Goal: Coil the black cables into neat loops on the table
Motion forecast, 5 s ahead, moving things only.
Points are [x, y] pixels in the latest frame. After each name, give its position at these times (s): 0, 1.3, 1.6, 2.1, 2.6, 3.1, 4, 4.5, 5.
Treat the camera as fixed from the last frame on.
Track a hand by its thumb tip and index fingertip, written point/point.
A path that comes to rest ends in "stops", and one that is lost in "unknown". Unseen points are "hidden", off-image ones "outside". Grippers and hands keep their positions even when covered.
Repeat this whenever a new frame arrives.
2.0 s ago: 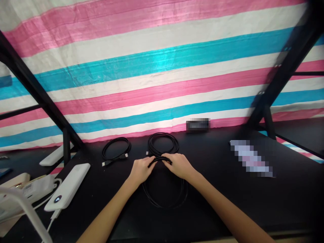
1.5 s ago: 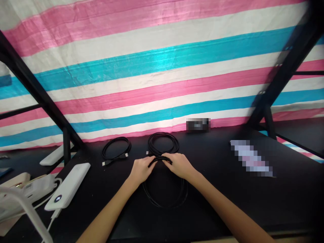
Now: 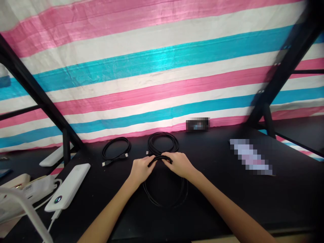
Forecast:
long black coiled cable: [165, 182] [162, 166] [162, 161] [162, 165] [163, 166] [162, 166] [166, 147] [160, 149] [161, 151]
left hand: [155, 161]/[156, 157] [153, 154]/[137, 142] [151, 152]/[152, 159] [152, 153]/[147, 167] [150, 152]/[155, 159] [150, 152]/[153, 159] [163, 162]/[165, 166] [151, 157]/[149, 153] [154, 157]/[153, 154]
right hand: [164, 160]/[161, 158] [167, 149]/[164, 152] [169, 146]/[166, 150] [165, 148]/[163, 148] [168, 148]/[164, 144] [163, 151]/[165, 152] [178, 138]/[185, 153] [166, 147]/[175, 158] [172, 143]/[174, 151]

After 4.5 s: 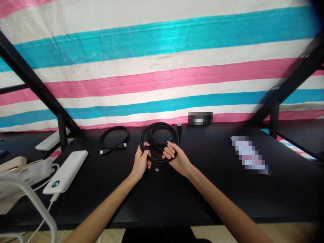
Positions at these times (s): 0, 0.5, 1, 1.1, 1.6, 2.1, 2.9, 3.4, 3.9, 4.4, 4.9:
long black coiled cable: [160, 142] [161, 144] [161, 145] [161, 145] [152, 137] [146, 139] [158, 149] [154, 149] [158, 151] [157, 152] [155, 153]
left hand: [150, 149]/[149, 145] [154, 150]/[152, 147] [157, 157]/[160, 150] [158, 159]/[163, 154] [142, 149]/[143, 144] [138, 149]/[137, 144] [147, 148]/[146, 143] [143, 143]/[145, 137] [146, 147]/[146, 140] [146, 144]/[145, 136] [143, 143]/[144, 139]
right hand: [167, 141]/[175, 153] [173, 137]/[175, 145] [173, 137]/[175, 152] [172, 139]/[173, 155] [160, 145]/[157, 148] [162, 143]/[157, 142] [168, 146]/[167, 145] [165, 146]/[163, 146] [170, 141]/[169, 141] [168, 141]/[163, 138] [167, 148]/[163, 151]

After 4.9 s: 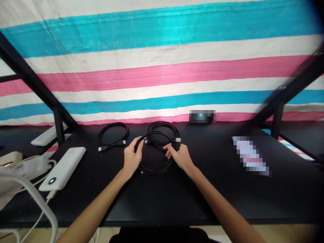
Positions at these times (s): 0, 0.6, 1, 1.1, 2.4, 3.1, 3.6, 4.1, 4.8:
long black coiled cable: [155, 152] [157, 148] [164, 135] [162, 134] [161, 131] [162, 132] stops
shorter black coiled cable: [114, 134] [114, 134] [114, 134] [114, 134] [114, 134] [116, 137] [125, 149] [125, 152] [129, 160]
left hand: [143, 141]/[144, 137] [145, 140]/[153, 141] [157, 149]/[157, 146] [156, 147]/[155, 145] [152, 133]/[148, 130] [127, 142]/[125, 138] [111, 149]/[108, 146] [114, 143]/[110, 136] [118, 142]/[118, 143]
right hand: [168, 146]/[164, 150] [170, 140]/[175, 154] [181, 134]/[181, 148] [180, 134]/[180, 147] [171, 137]/[172, 133] [179, 136]/[178, 145] [177, 137]/[175, 145] [170, 142]/[171, 151] [168, 141]/[167, 149]

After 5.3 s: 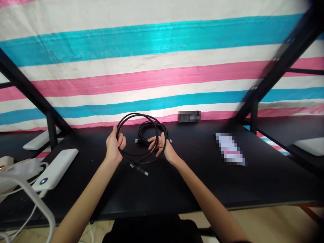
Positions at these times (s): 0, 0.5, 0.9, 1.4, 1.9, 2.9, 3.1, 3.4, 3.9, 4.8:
shorter black coiled cable: [141, 138] [134, 138] [130, 138] [130, 136] [121, 137] [127, 153] [129, 153] [111, 141] [130, 107] [132, 100]
left hand: [117, 126]/[119, 136] [109, 131]/[114, 137] [101, 130]/[108, 135] [68, 136]/[77, 137] [68, 137]/[75, 140] [98, 132]/[106, 140] [101, 129]/[107, 138] [74, 105]/[86, 117] [83, 73]/[100, 84] [85, 74]/[101, 82]
right hand: [161, 133]/[148, 141] [150, 141]/[150, 134] [158, 134]/[153, 132] [190, 122]/[179, 124] [167, 128]/[167, 134] [153, 139]/[152, 132] [145, 136]/[145, 128] [124, 139]/[124, 134] [154, 113]/[154, 114] [183, 87]/[183, 90]

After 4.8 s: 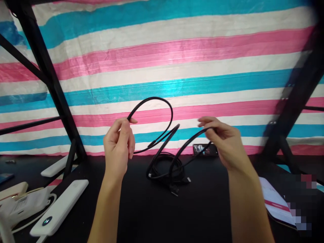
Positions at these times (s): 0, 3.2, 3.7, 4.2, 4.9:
shorter black coiled cable: [166, 143] [153, 171] [165, 143] [169, 159] [159, 149]
left hand: [130, 121]/[137, 124] [113, 133]/[105, 148] [138, 122]/[146, 127] [137, 125]/[143, 129] [154, 135]/[152, 132]

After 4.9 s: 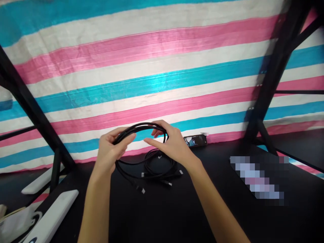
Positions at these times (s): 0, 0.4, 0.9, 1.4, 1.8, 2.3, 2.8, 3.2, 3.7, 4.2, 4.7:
shorter black coiled cable: [142, 148] [151, 146] [149, 133] [150, 129] [159, 141] [150, 150] [134, 151] [143, 149] [160, 118] [148, 122] [152, 144]
left hand: [136, 135]/[134, 131] [138, 129]/[136, 131] [125, 125]/[131, 131] [134, 128]/[135, 139] [135, 123]/[143, 136] [142, 132]/[129, 144] [119, 126]/[116, 141] [130, 126]/[128, 141] [151, 134]/[151, 135] [136, 127]/[137, 139] [142, 130]/[135, 145]
right hand: [146, 137]/[149, 126] [160, 124]/[161, 133] [160, 128]/[161, 127] [166, 117]/[164, 123] [172, 120]/[173, 126] [150, 135]/[151, 142] [150, 125]/[141, 137] [153, 123]/[157, 137] [192, 108]/[186, 127] [169, 114]/[174, 131] [166, 118]/[164, 123]

